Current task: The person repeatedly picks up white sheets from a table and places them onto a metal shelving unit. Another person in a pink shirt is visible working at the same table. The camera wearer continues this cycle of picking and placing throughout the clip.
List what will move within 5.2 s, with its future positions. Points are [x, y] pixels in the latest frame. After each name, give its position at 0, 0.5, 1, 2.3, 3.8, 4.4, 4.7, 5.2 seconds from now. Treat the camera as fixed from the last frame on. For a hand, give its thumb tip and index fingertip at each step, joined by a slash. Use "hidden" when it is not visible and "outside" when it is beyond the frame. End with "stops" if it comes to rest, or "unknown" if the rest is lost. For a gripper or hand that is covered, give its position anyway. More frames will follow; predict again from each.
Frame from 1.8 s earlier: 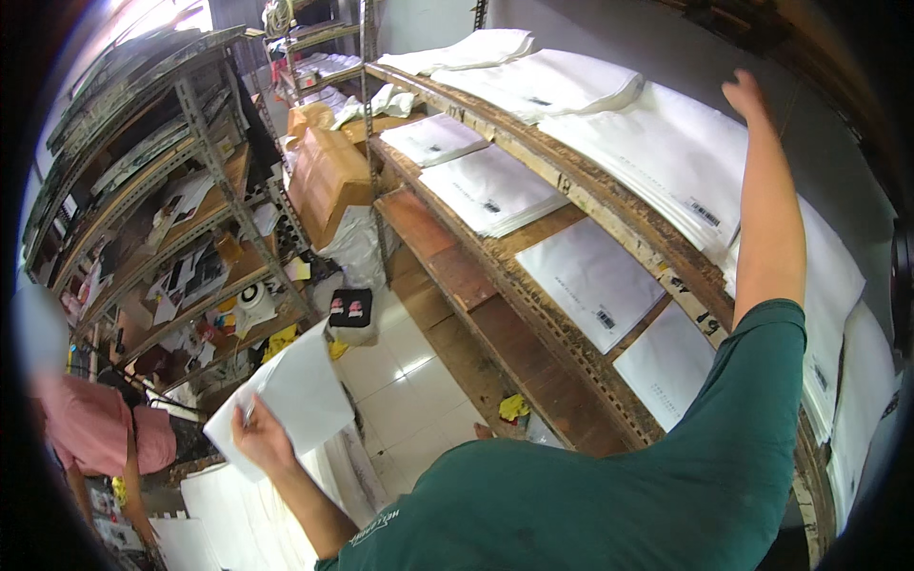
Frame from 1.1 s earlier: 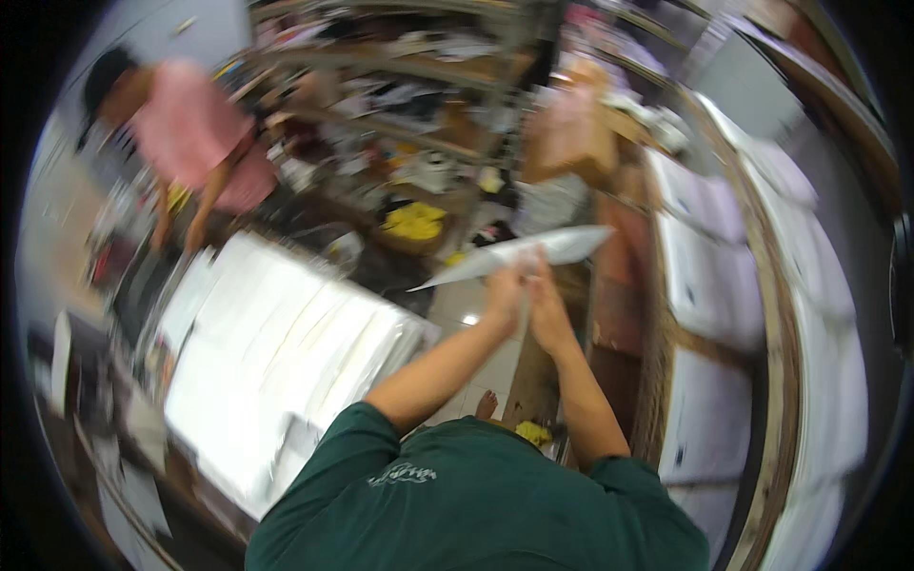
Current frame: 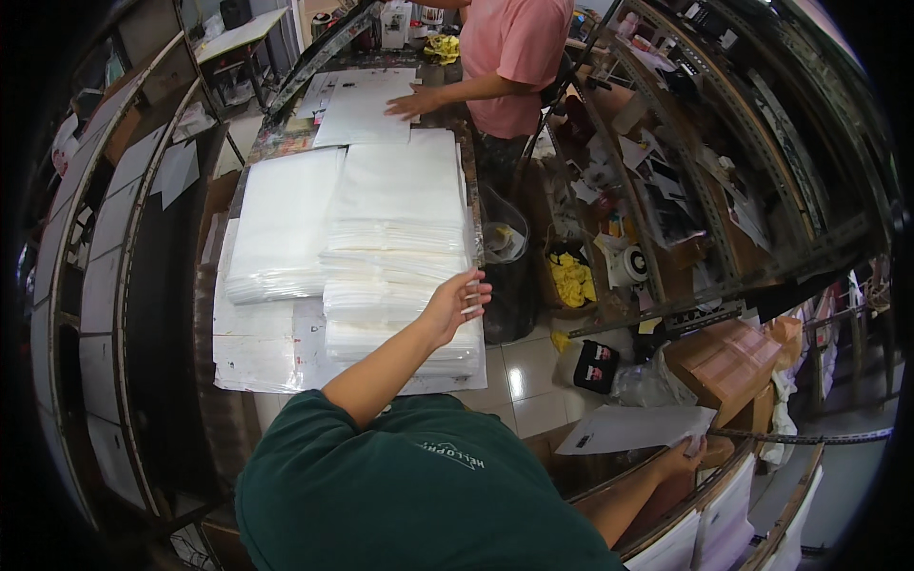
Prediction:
white printed sheet: [636, 428] [643, 415] [710, 379] outside hidden hidden hidden hidden
white printed sheet: [366, 108] [366, 108] [354, 143] [613, 250] [671, 362] [626, 358] [646, 363] [701, 388]
white printed sheet: hidden hidden hidden hidden hidden [347, 118] [347, 118] [566, 177]
left hand: [472, 270]/[483, 277] [426, 207]/[441, 216] [370, 174]/[345, 153] [592, 195]/[578, 173] [671, 349]/[669, 345] [481, 184]/[472, 182] [360, 157]/[371, 181] [530, 207]/[514, 194]
right hand: [693, 439]/[704, 436] [696, 424]/[712, 412] [734, 419]/[764, 387] unknown

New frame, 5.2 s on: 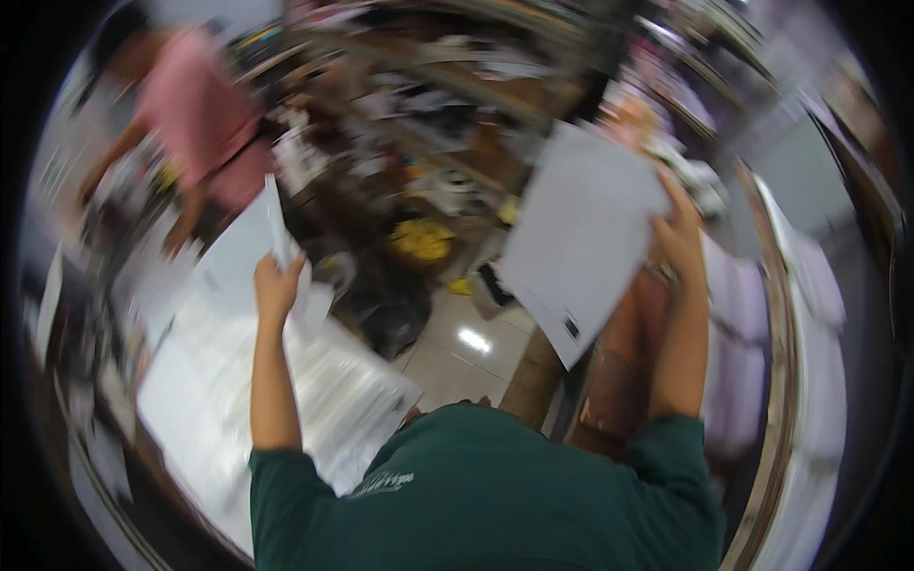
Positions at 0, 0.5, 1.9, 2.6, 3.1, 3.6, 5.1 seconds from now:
white printed sheet: [583, 236] [767, 210] [801, 285] [813, 246] stops
white printed sheet: [257, 260] [743, 180] [756, 93] [701, 83] [630, 121] [641, 151] [551, 270]
left hand: [306, 256]/[289, 257] [492, 164]/[474, 158] [611, 37]/[614, 34] [619, 13]/[618, 18] [614, 45]/[609, 42] [550, 4]/outside [352, 363]/[345, 353]
right hand: [659, 221]/[661, 172] [852, 231]/[857, 210] [805, 267]/[809, 273] [727, 88]/[706, 59] [655, 105]/[649, 68] [693, 116]/[689, 80] [601, 241]/[606, 206]

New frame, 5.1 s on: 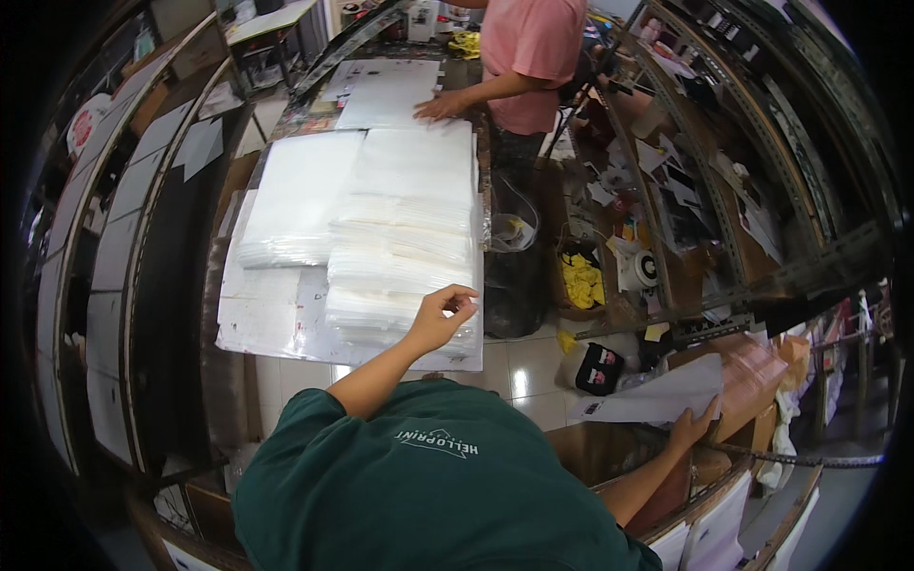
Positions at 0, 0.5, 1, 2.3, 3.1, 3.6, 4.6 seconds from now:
white printed sheet: [650, 395] [643, 405] [653, 412] [706, 535] [752, 509] stops
white printed sheet: [388, 94] [388, 94] [394, 152] [576, 208] [655, 334] [669, 338] [589, 289]
left hand: [474, 308]/[477, 297] [459, 211]/[458, 204] [403, 173]/[400, 171] [572, 151]/[566, 141] [650, 289]/[650, 285] [651, 281]/[640, 280] [579, 211]/[584, 205]
right hand: [691, 414]/[719, 394] [688, 433]/[717, 413] [676, 438]/[710, 412] outside [745, 478]/[756, 472] [693, 366]/[703, 352] [665, 344]/[675, 314]

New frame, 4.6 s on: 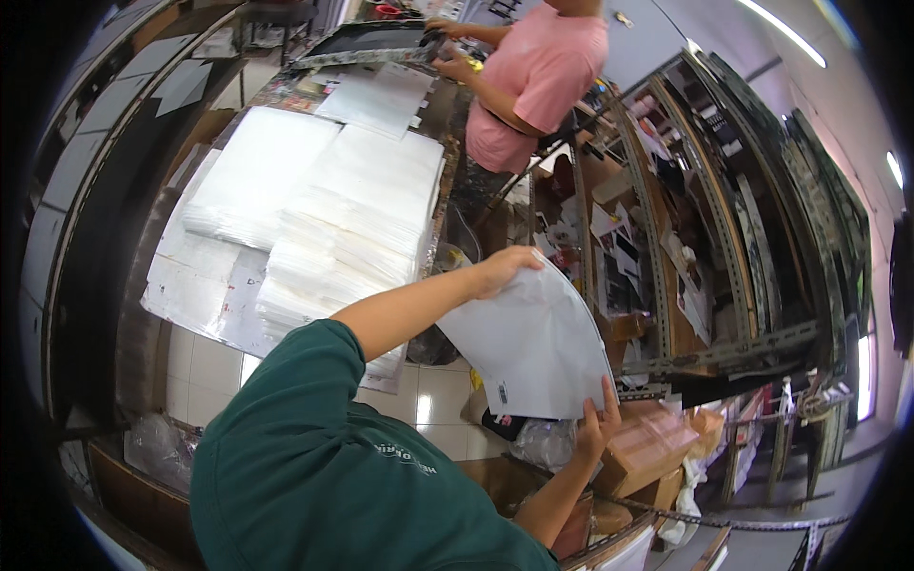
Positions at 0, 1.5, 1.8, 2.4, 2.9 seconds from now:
white printed sheet: [531, 340] [576, 467] outside outside outside
white printed sheet: [377, 97] [333, 130] [419, 183] [481, 244] [544, 380]
left hand: [540, 265]/[545, 262] [350, 119]/[334, 122] [417, 158]/[401, 162] [496, 194]/[488, 190] [536, 331]/[528, 329]
right hand: [587, 404]/[603, 379] [605, 535]/[637, 531] outside outside outside

